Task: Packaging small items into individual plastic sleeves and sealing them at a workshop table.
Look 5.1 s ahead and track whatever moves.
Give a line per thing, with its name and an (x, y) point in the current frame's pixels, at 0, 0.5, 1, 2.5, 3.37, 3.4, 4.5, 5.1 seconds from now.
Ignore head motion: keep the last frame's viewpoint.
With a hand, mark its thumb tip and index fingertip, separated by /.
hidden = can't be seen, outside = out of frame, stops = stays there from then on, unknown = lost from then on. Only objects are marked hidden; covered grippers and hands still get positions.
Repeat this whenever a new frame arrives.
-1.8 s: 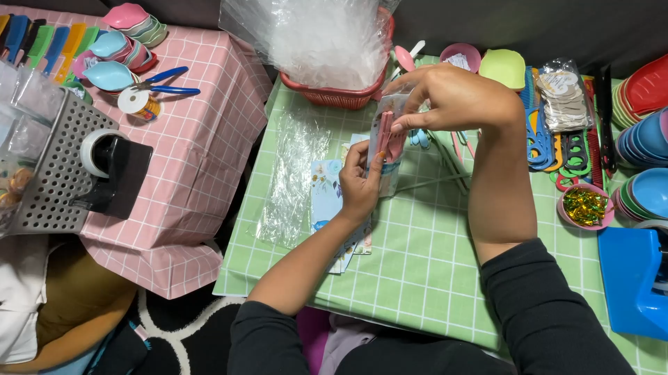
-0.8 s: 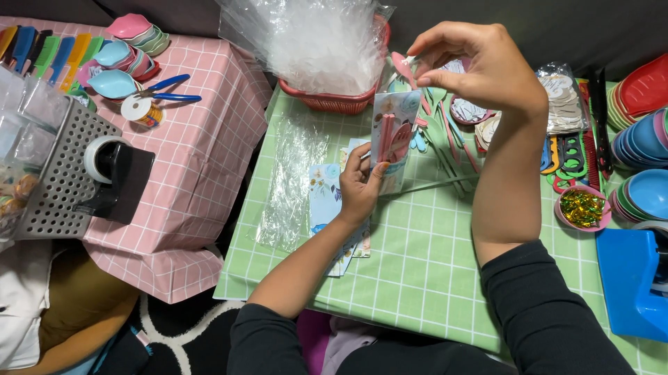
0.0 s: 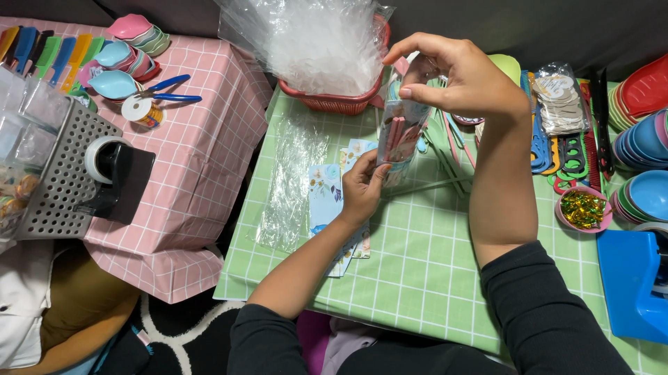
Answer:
pink cutlery set on floral card in clear sleeve: (400, 139) (400, 138) (401, 139) (392, 143) (473, 200) (473, 203) (493, 281) (494, 284)
left hand: (387, 166)/(387, 150) (387, 166)/(387, 150) (386, 167)/(387, 152) (388, 166)/(384, 156) (452, 173)/(452, 158) (452, 174)/(452, 161) (481, 217)/(474, 201) (490, 225)/(492, 210)
right hand: (404, 91)/(387, 65) (397, 105)/(381, 67) (389, 113)/(381, 92) (463, 116)/(468, 105) (472, 261)/(479, 240) (471, 262)/(477, 238) (521, 245)/(513, 224) (510, 240)/(519, 220)

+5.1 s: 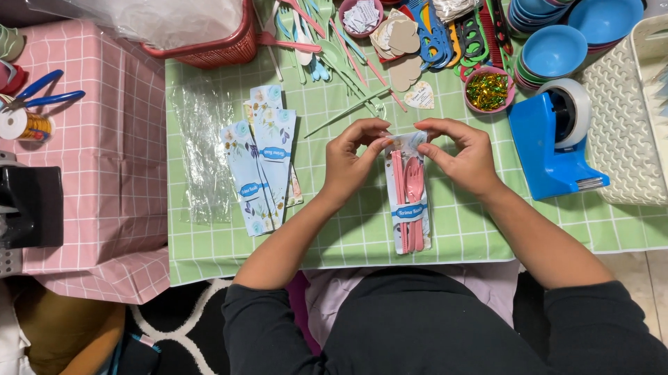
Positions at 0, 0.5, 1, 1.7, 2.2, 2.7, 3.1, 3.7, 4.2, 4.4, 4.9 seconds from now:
pink cutlery set on floral card in clear sleeve: (408, 194) (402, 196) (393, 192) (400, 185) (407, 183) (407, 177) (406, 178) (407, 176) (406, 176) (406, 174) (403, 179)
piece of clear tape: hidden hidden hidden hidden hidden hidden hidden hidden (599, 158) (530, 133) (405, 91)
left hand: (389, 138)/(387, 122) (392, 142)/(378, 112) (381, 136)/(362, 113) (390, 136)/(387, 117) (393, 141)/(391, 123) (398, 153)/(392, 120) (397, 150)/(390, 119) (397, 149)/(389, 116) (396, 148)/(387, 121) (395, 145)/(394, 130) (392, 147)/(396, 124)
right hand: (415, 147)/(418, 124) (417, 149)/(422, 135) (414, 148)/(417, 143) (418, 138)/(419, 139) (421, 131)/(420, 131) (461, 138)/(463, 145) outside outside (608, 152)/(638, 141) (540, 140)/(559, 118) (430, 114)/(422, 69)

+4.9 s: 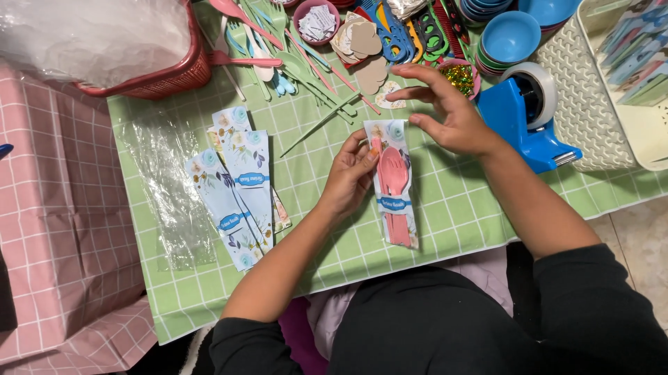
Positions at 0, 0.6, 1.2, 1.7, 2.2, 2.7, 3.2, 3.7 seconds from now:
pink cutlery set on floral card in clear sleeve: (392, 184) (383, 182) (383, 178) stops
piece of clear tape: (384, 98) (366, 89) (396, 115) (379, 145) (377, 146) (374, 148) (372, 150) hidden
left hand: (376, 154)/(375, 130) (347, 137)/(380, 137) (368, 148)/(377, 141) (368, 148)/(373, 137) (368, 150)/(374, 140) stops
right hand: (411, 117)/(400, 74) (384, 138)/(383, 63) (396, 118)/(404, 67) (378, 147)/(371, 107) (375, 147)/(369, 109) (372, 148)/(369, 106) (372, 145)/(367, 107) (384, 128)/(392, 85)

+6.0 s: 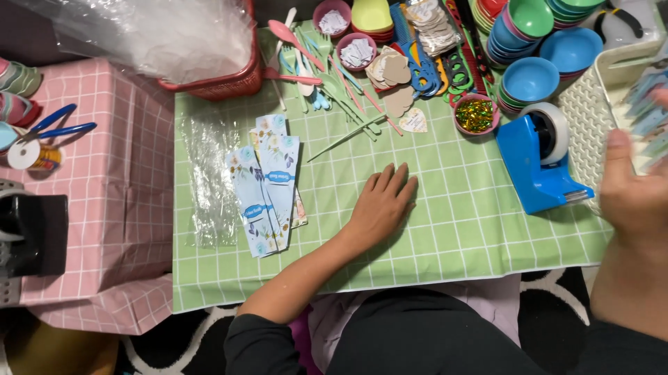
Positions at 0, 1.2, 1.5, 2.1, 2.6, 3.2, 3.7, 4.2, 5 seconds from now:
blue floral backing card: (280, 183) (280, 183) (276, 181) (274, 181) (333, 186) (340, 201) stops
clear plastic sleeve: hidden hidden hidden hidden hidden (362, 184) (364, 167) (342, 157) (286, 113)
green plastic chopstick: (345, 139) (329, 139) (343, 153) stops
left hand: (409, 202)/(411, 180) (278, 220)/(266, 203) (267, 219)/(246, 201) (239, 222)/(223, 203) (221, 228)/(212, 207) (338, 220)/(304, 196) (306, 221)/(273, 193) (331, 195)/(339, 173) (319, 137)/(323, 120)

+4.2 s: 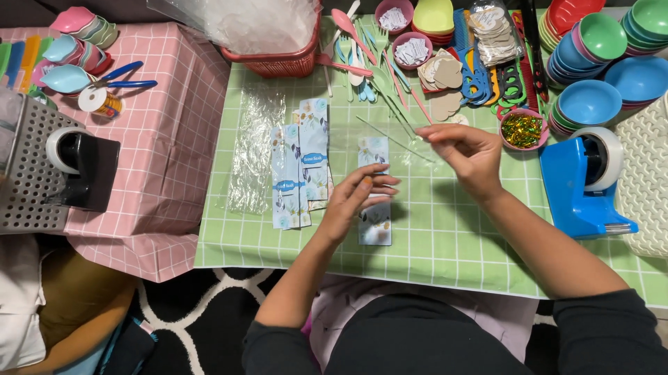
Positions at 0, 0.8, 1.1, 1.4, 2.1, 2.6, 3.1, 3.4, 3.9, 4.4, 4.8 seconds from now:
blue floral backing card: (375, 191) (370, 192) (386, 197) (397, 193) (426, 183) (431, 179) (428, 174) stops
clear plastic sleeve: (384, 146) (337, 96) (335, 97) (337, 99) (343, 102) (348, 102) (349, 102) (349, 103) (351, 103) stops
left hand: (368, 180)/(378, 161) (363, 125)/(371, 108) (372, 126)/(368, 110) (376, 126)/(369, 105) (376, 128)/(371, 108) (383, 134)/(380, 113) (384, 135)/(381, 113) (382, 135)/(380, 110) (381, 138)/(375, 105) (384, 143)/(371, 101) (394, 153)/(374, 105)
right hand: (431, 143)/(431, 139) (367, 202)/(368, 166) (390, 206)/(374, 201) (390, 209)/(392, 186) (413, 166)/(401, 154) (417, 158)/(408, 147) (417, 153)/(409, 140) (419, 151)/(409, 139) (419, 147)/(411, 135) (426, 146)/(427, 135) (423, 145)/(432, 127)

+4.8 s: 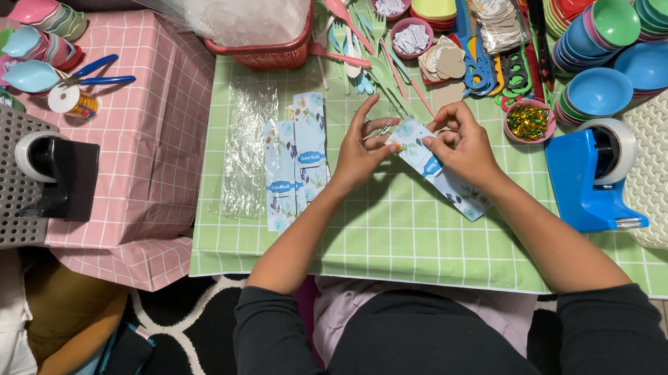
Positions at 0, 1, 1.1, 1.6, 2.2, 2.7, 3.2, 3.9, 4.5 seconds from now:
blue floral backing card: (439, 169) (428, 157) (429, 162) (432, 158) (433, 157) (438, 156) (432, 159) (436, 159) (432, 155)
clear plastic sleeve: (355, 96) (346, 88) (346, 89) (347, 84) (353, 85) (362, 83) stops
left hand: (398, 148)/(376, 97) (393, 141)/(355, 96) (392, 141)/(350, 96) (393, 142)/(357, 94) (395, 142)/(386, 110) (394, 137)/(391, 111) (394, 135)/(396, 125) (401, 143)/(399, 131) (399, 138)/(399, 135)
right hand: (429, 140)/(438, 120) (428, 151)/(427, 124) (427, 152)/(420, 140) (426, 146)/(417, 135) (427, 143)/(416, 124) (432, 142)/(420, 122) (425, 146)/(418, 120) (427, 144)/(419, 128) (427, 142)/(421, 123)

